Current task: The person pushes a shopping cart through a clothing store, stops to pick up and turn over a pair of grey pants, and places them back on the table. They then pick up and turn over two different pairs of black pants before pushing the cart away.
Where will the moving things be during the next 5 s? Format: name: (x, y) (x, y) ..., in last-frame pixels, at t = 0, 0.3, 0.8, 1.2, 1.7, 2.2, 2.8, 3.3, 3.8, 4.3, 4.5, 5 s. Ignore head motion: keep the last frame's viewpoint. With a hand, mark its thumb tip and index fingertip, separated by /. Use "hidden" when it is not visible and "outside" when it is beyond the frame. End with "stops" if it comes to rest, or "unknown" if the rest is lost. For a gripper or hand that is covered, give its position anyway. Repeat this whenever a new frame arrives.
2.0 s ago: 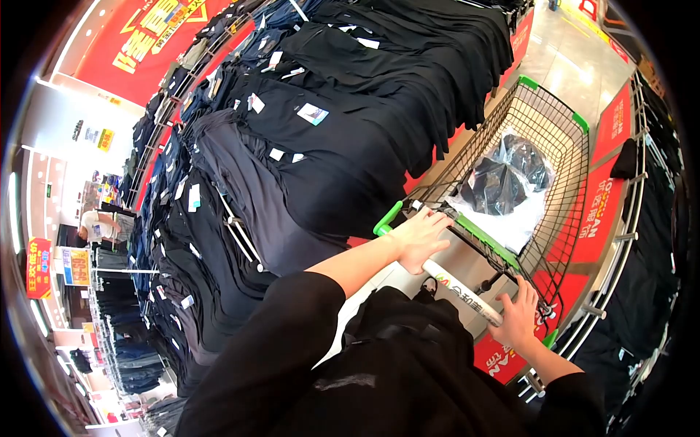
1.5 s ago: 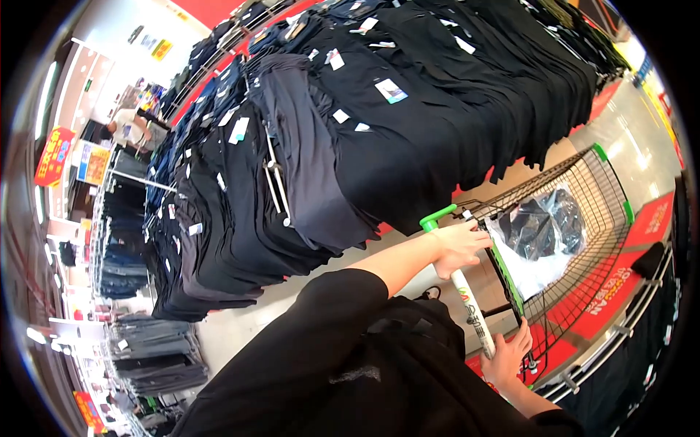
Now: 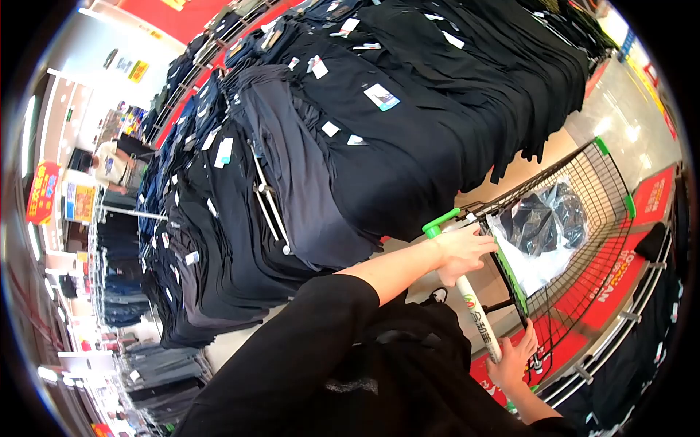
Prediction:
shopping cart with green trim: (536, 246) (531, 226) (537, 201) (561, 194) (620, 204) (650, 230) (661, 194) (666, 169) (674, 177) hidden hidden hidden
left hand: (452, 279)/(468, 265) (455, 276)/(472, 262) (452, 258)/(471, 247) (467, 244)/(488, 237) (513, 213)/(529, 208) (562, 189)/(586, 188) unknown
right hand: (492, 358)/(502, 345) (493, 354)/(504, 346) (478, 331)/(492, 319) (489, 320)/(505, 310) (533, 285)/(548, 279) (585, 252)/(591, 249) (615, 211)/(618, 213) (631, 192)/(634, 196) (643, 190)/(645, 192) (652, 201)/(653, 200) (655, 201)/(654, 198) (657, 191)/(659, 190)

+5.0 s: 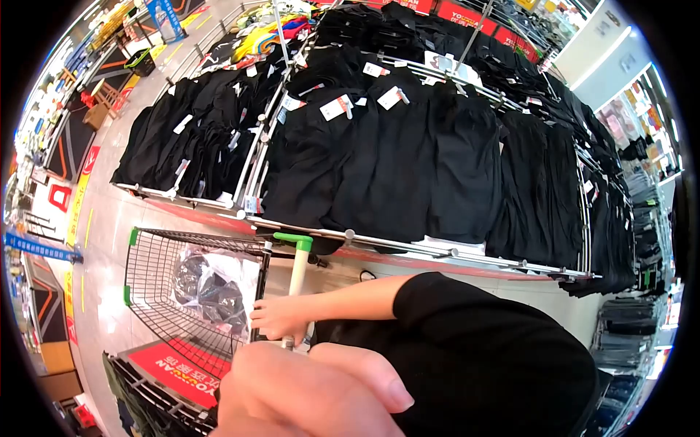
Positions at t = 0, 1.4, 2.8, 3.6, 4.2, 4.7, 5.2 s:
shopping cart with green trim: (202, 295) (202, 245) stops
dark grey-black pants: (310, 169) (310, 169) (320, 142) (361, 150) (359, 166) (359, 172) (379, 160)
right hand: (296, 345)/(279, 333) (356, 126)/(357, 124) (342, 95)/(331, 94) (393, 99)/(379, 93) (379, 107)/(368, 107) (377, 109)/(367, 109) (409, 104)/(398, 89)

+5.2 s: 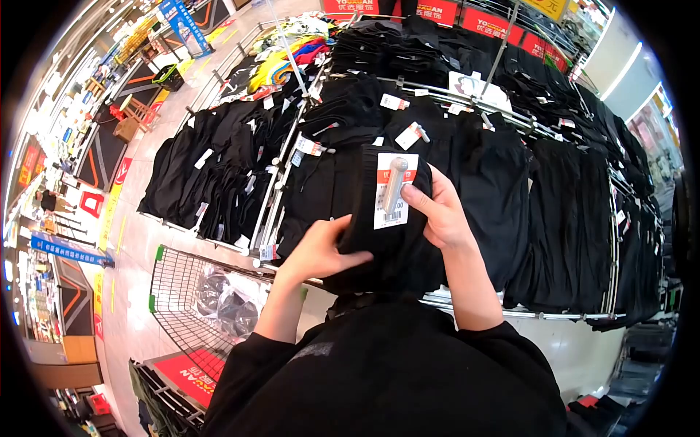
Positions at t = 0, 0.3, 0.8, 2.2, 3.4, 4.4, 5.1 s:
dark grey-black pants: (383, 229) (376, 220) (401, 226) (316, 222) (309, 134) (358, 142) (383, 136)
black pants with elastic waist: (435, 153) (435, 153) (435, 153) (435, 153) (435, 153) (421, 188) (430, 187)
left hand: (369, 258)/(365, 225) (318, 237)/(323, 199) (369, 244)/(364, 229) (259, 202)/(313, 189) (238, 88)/(260, 70) (369, 252)/(368, 225) (385, 223)/(379, 238)
right hand: (402, 192)/(392, 168) (427, 178)/(422, 161) (430, 179)/(422, 164) (339, 288)/(330, 259) (312, 242)/(299, 224) (428, 142)/(448, 136) (415, 135)/(415, 126)

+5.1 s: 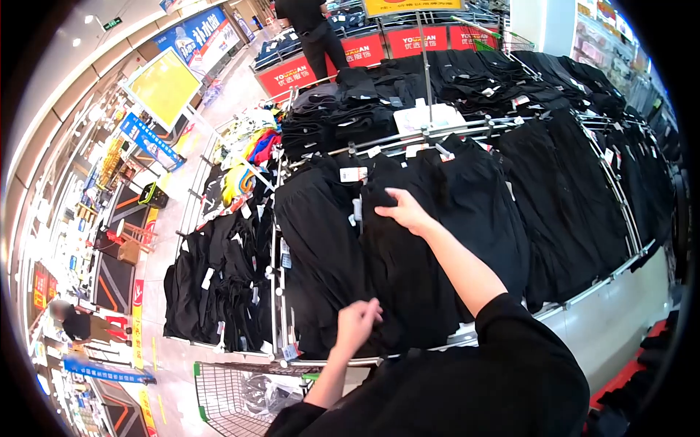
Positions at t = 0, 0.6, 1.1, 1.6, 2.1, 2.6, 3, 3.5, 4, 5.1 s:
black pants with elastic waist: (402, 257) (438, 302) (428, 293) (411, 319) (424, 293) (441, 290) (427, 296) (413, 313) (395, 304) (406, 258)
left hand: (376, 303)/(377, 316) (414, 284)/(385, 251) (400, 279)/(386, 243) (392, 272)/(380, 272) (352, 251)/(374, 232) (400, 285)/(413, 282) (417, 326)/(390, 253) (377, 293)/(386, 288) (380, 313)/(379, 266) (397, 318)/(396, 296)
right hand: (375, 210)/(372, 200) (444, 259)/(428, 233) (405, 314)/(417, 243) (380, 306)/(395, 254) (421, 281)/(423, 249) (475, 245)/(473, 226) (444, 345)/(434, 304) (462, 321)/(463, 296) (407, 361)/(403, 287) (427, 310)/(446, 296)

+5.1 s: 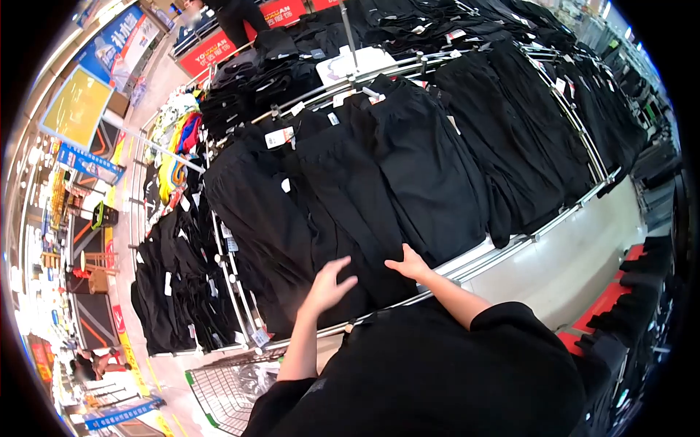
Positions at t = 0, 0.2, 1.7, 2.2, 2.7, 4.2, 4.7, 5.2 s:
shopping cart with green trim: (233, 388) (233, 388) (262, 415) (306, 419) (330, 414) (294, 381) stops
left hand: (353, 280)/(347, 257) (322, 316)/(313, 302) (321, 399)/(295, 396) (377, 389)/(354, 383) (426, 362)/(399, 353) (474, 238)/(468, 220) (482, 236)/(476, 217) unknown
right hand: (385, 263)/(403, 245) (391, 274)/(402, 245) (321, 397)/(308, 386) (412, 382)/(402, 369) (488, 337)/(484, 331) (520, 224)/(522, 227) (519, 228)/(521, 230) (518, 229)/(520, 232)

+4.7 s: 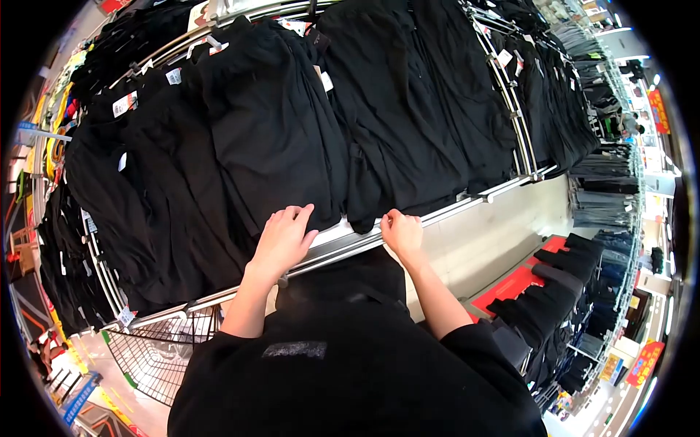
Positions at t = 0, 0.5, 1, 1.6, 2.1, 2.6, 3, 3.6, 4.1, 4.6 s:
black pants with zip pocket: (273, 131) (273, 131) (273, 131) (274, 131) (276, 132) (327, 177) (379, 217) (402, 189) (340, 203) (348, 216)
right hand: (385, 216)/(390, 218) (385, 218)/(389, 220) (386, 219)/(389, 220) (385, 218)/(388, 220) (372, 220)/(385, 184) (377, 185)/(371, 180) (479, 254)/(434, 192) (477, 188)/(453, 172) (351, 262)/(359, 248) (401, 181)/(353, 178)

